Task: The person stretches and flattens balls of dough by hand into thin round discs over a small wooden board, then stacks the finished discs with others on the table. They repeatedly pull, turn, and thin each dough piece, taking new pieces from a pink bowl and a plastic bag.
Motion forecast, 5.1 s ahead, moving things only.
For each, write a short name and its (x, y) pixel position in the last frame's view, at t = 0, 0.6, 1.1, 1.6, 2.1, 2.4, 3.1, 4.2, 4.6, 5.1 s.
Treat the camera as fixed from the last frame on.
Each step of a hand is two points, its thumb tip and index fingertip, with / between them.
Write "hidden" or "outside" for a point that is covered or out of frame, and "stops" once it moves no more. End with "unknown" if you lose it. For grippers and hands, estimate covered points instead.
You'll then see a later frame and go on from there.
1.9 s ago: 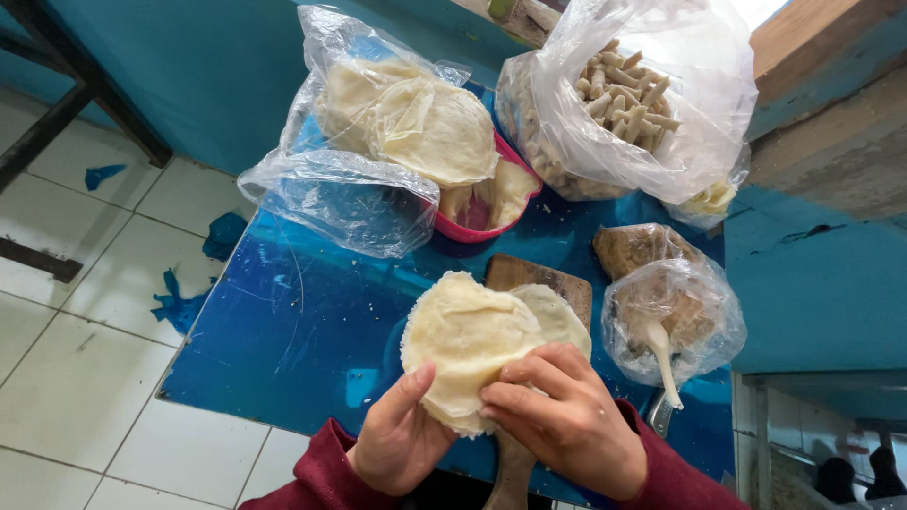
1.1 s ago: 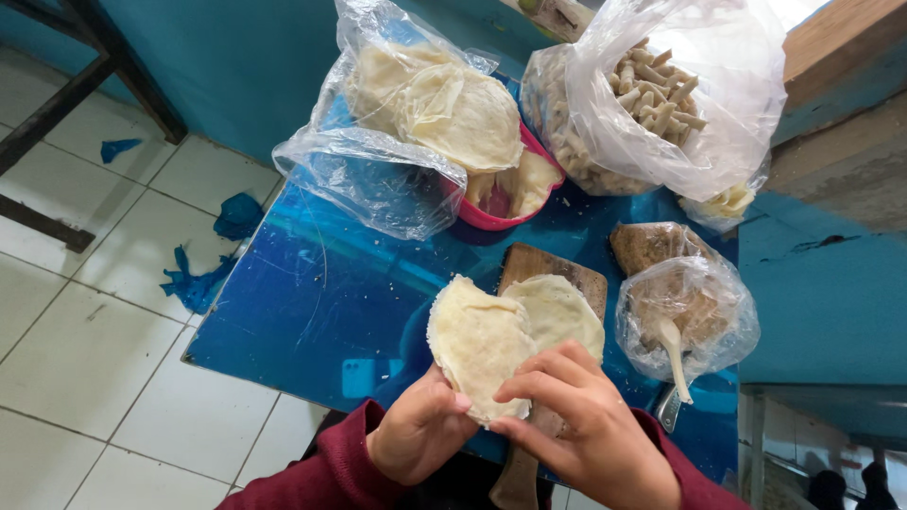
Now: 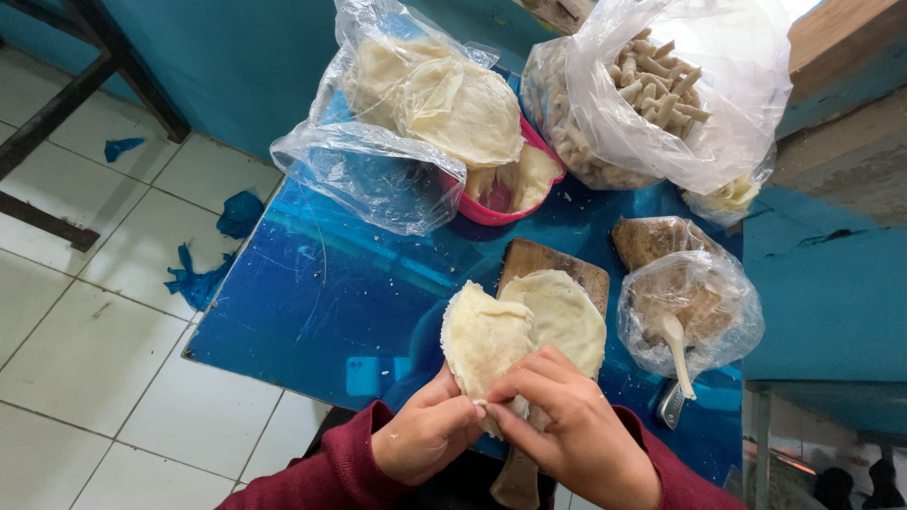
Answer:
stack of thin dough wrappers: (486, 343) (473, 349) (494, 345) (480, 393) (388, 357) (385, 350) (394, 349) (474, 331) (484, 386) (479, 407)
thin round dough wrapper: hidden (513, 345) (521, 374) (561, 346) (641, 323) (549, 335) (550, 338) (555, 298) stops
thin round dough wrapper: hidden hidden hidden hidden hidden hidden hidden hidden (523, 349) (526, 383)
left hand: (480, 410)/(498, 333) (474, 407)/(492, 325) (484, 391)/(501, 338) (444, 400)/(484, 357) (328, 375)/(371, 316) (321, 366)/(361, 312) (337, 362)/(373, 311) (437, 348)/(469, 303) (477, 388)/(491, 337) (471, 382)/(502, 361)
right hand: (490, 415)/(497, 400) (534, 333)/(527, 331) (523, 376)/(525, 361) (623, 303)/(579, 299) (679, 297)/(647, 292) (586, 297)/(563, 292) (573, 312)/(553, 301) (507, 402)/(508, 378) (557, 323)/(546, 325) (537, 381)/(533, 391)

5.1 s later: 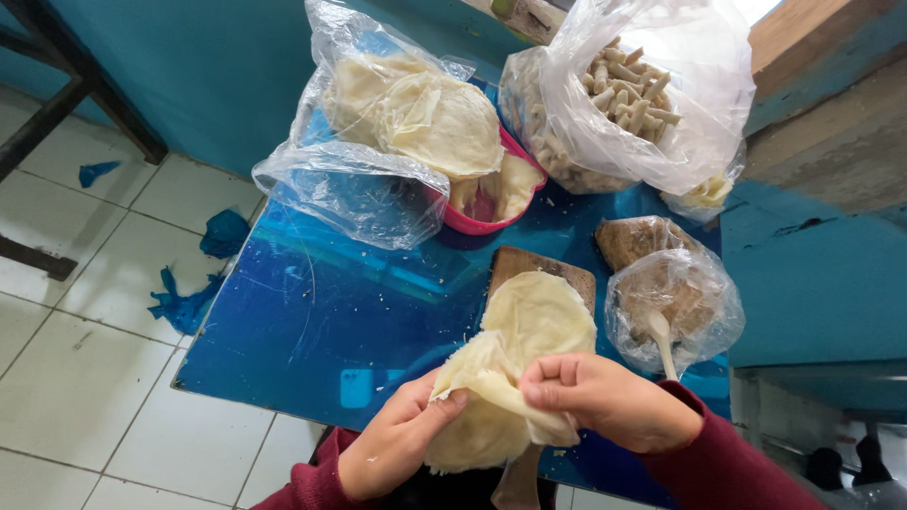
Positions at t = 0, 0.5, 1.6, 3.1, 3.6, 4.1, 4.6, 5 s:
stack of thin dough wrappers: (472, 418) (445, 419) (397, 378) (455, 351) (469, 336) (472, 340) (476, 335) (472, 333)
thin round dough wrapper: (517, 391) (578, 345) (537, 337) (553, 308) stops
left hand: (463, 393)/(493, 369) (419, 397)/(454, 379) (356, 360)/(387, 341) (420, 363)/(445, 307) (450, 364)/(481, 320) (450, 358)/(490, 323) (446, 346)/(480, 319) (433, 334)/(482, 319)
right hand: (528, 388)/(525, 398) (628, 303)/(630, 304) (568, 316)/(570, 284) (509, 430)/(502, 388) (496, 387)/(492, 373) (502, 407)/(505, 392) (519, 416)/(522, 382) (521, 396)/(508, 372)

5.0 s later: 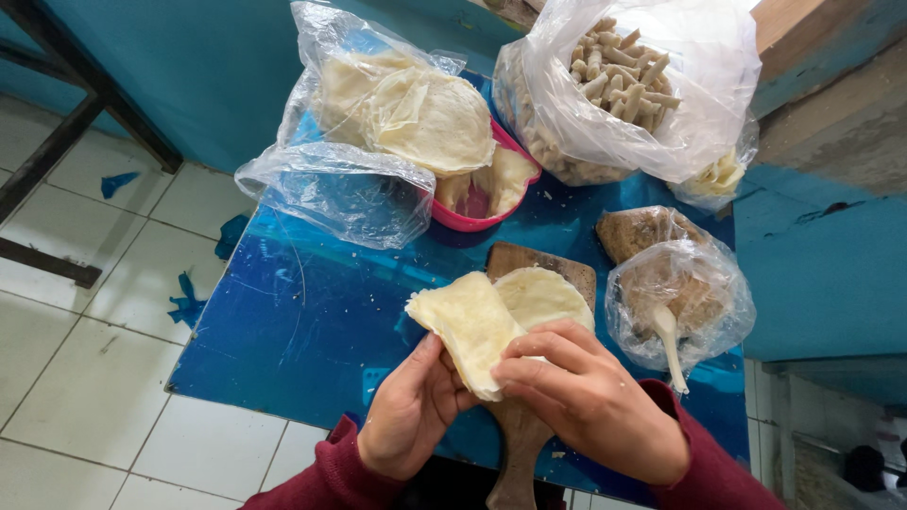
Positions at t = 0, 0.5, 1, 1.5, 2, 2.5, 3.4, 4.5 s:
stack of thin dough wrappers: (468, 331) (475, 339) (474, 339) (467, 353) (475, 373) (476, 389) (439, 368) (340, 354)
thin round dough wrapper: hidden hidden hidden (499, 348) (491, 358) (491, 361) (550, 331) (548, 338)
left hand: (429, 333)/(480, 317) (495, 402)/(502, 343) (480, 395)/(501, 363) (466, 377)/(477, 334) (480, 400)/(478, 335) (471, 382)/(483, 329) (371, 355)/(427, 325) (266, 344)/(316, 307)
right hand: (518, 396)/(502, 372) (508, 397)/(502, 388) (492, 418)/(488, 368) (535, 322)/(518, 324) (500, 374)/(495, 357) (504, 377)/(497, 344) (607, 277)/(589, 283) (581, 300)/(570, 289)

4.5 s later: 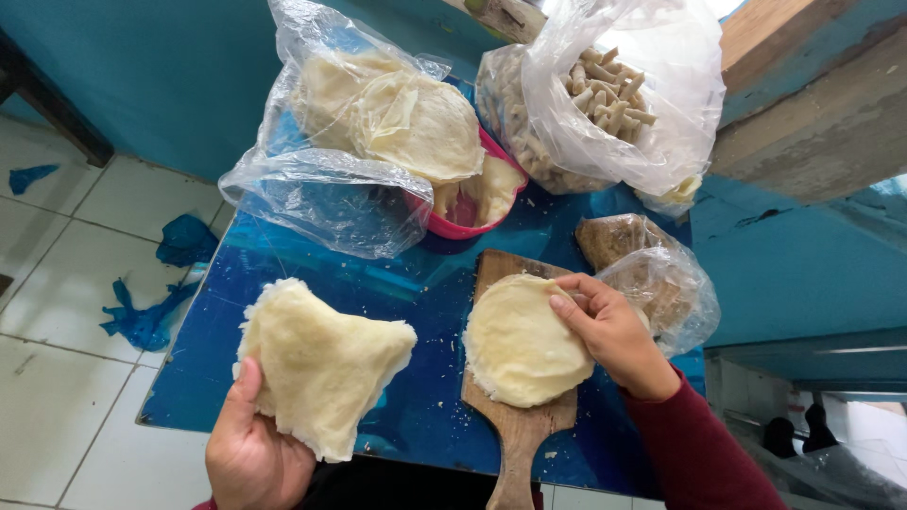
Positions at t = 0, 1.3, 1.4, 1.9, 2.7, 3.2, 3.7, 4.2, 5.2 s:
stack of thin dough wrappers: (320, 366) (509, 294) (512, 294) (512, 306) (514, 307) (508, 301) (483, 278) (444, 252) (450, 266)
thin round dough wrapper: (527, 340) (534, 364) (534, 364) (534, 364) (534, 364) (534, 364) (534, 364) (534, 364) hidden
thin round dough wrapper: hidden hidden hidden hidden hidden hidden (543, 301) (602, 302) (527, 347)
left hand: (240, 360)/(291, 317) (493, 306)/(523, 274) (518, 347)/(518, 267) (504, 361)/(485, 248) (505, 354)/(520, 272) (510, 330)/(516, 286) (450, 255)/(488, 247) (390, 212)/(427, 188) (409, 221)/(444, 208)
right hand: (556, 302)/(544, 292) (516, 342)/(513, 338) (517, 340)/(515, 337) (526, 327)/(523, 314) (525, 335)/(528, 303) (535, 314)/(527, 303) (592, 257)/(561, 256) (632, 290)/(609, 272) (545, 326)/(534, 294)

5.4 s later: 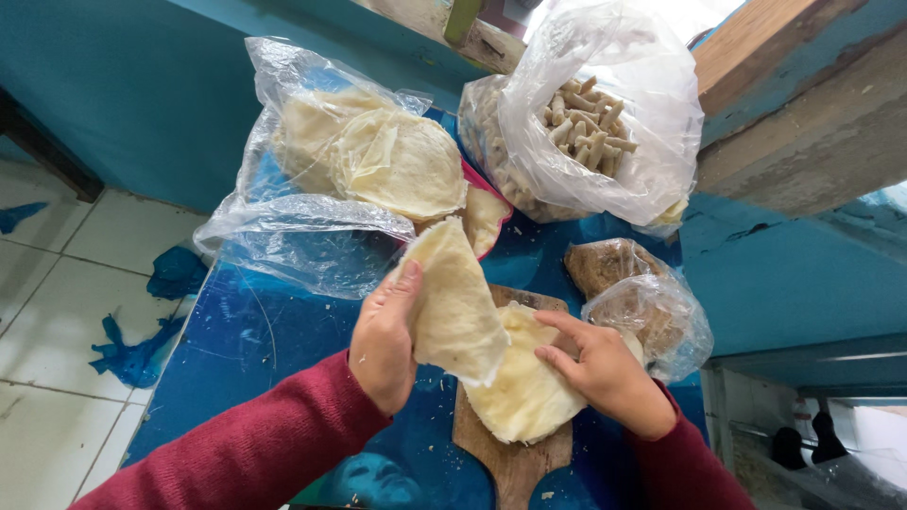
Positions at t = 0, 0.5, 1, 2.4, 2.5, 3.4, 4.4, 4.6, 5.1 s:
stack of thin dough wrappers: (453, 305) (487, 313) (488, 311) (504, 337) (507, 337) (525, 351) (573, 325) (594, 332) (521, 311)
thin round dough wrapper: (523, 380) (513, 401) stops
left hand: (414, 264)/(450, 249) (455, 297)/(501, 293) (473, 331)/(504, 286) (479, 324)/(507, 330) (481, 332)/(508, 331) (504, 378)/(513, 354) (716, 408)/(714, 396) (601, 381)/(587, 356) (539, 344)/(530, 331)
right hand: (542, 353)/(538, 316) (491, 392)/(500, 364) (510, 370)/(508, 345) (524, 364)/(542, 343) (515, 379)/(530, 357) (562, 334)/(554, 324) (634, 312)/(615, 300) (634, 312)/(615, 300) (552, 334)/(542, 316)

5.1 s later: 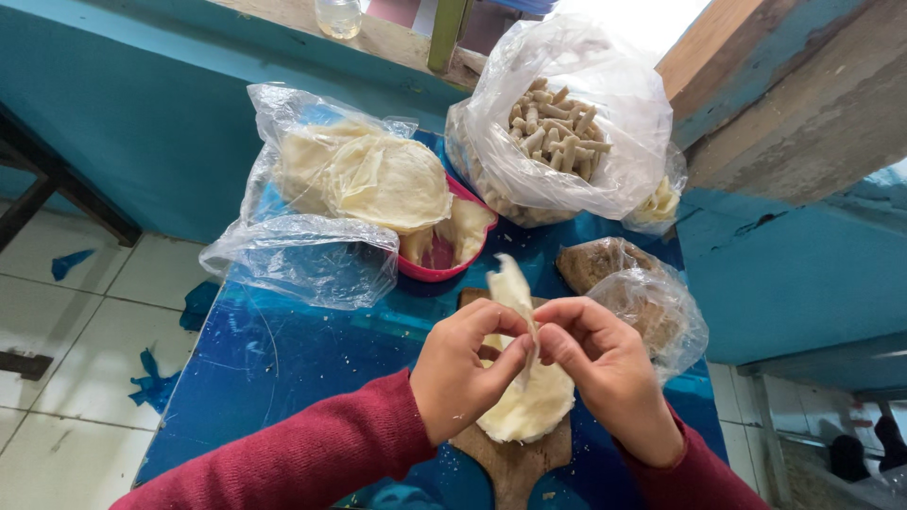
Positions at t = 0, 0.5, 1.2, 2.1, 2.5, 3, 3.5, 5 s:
stack of thin dough wrappers: (514, 315) (512, 316) (505, 332) (517, 330) (553, 317) (537, 342) (594, 351) (664, 393)
thin round dough wrapper: hidden hidden hidden (490, 351) (489, 319) (494, 365) (493, 338) (502, 369)
left hand: (531, 345)/(523, 333) (513, 325)/(504, 320) (485, 301)/(490, 301) (474, 293)/(483, 310) (473, 271)/(482, 277) (490, 298)/(508, 314) (468, 281)/(479, 294) (491, 332)/(489, 308)
right hand: (547, 336)/(537, 319) (536, 323)/(527, 313) (531, 318)/(512, 308) (555, 295)/(528, 297) (587, 274)/(561, 268) (575, 290)/(548, 297) (657, 308)/(627, 301) (706, 349)/(675, 338)

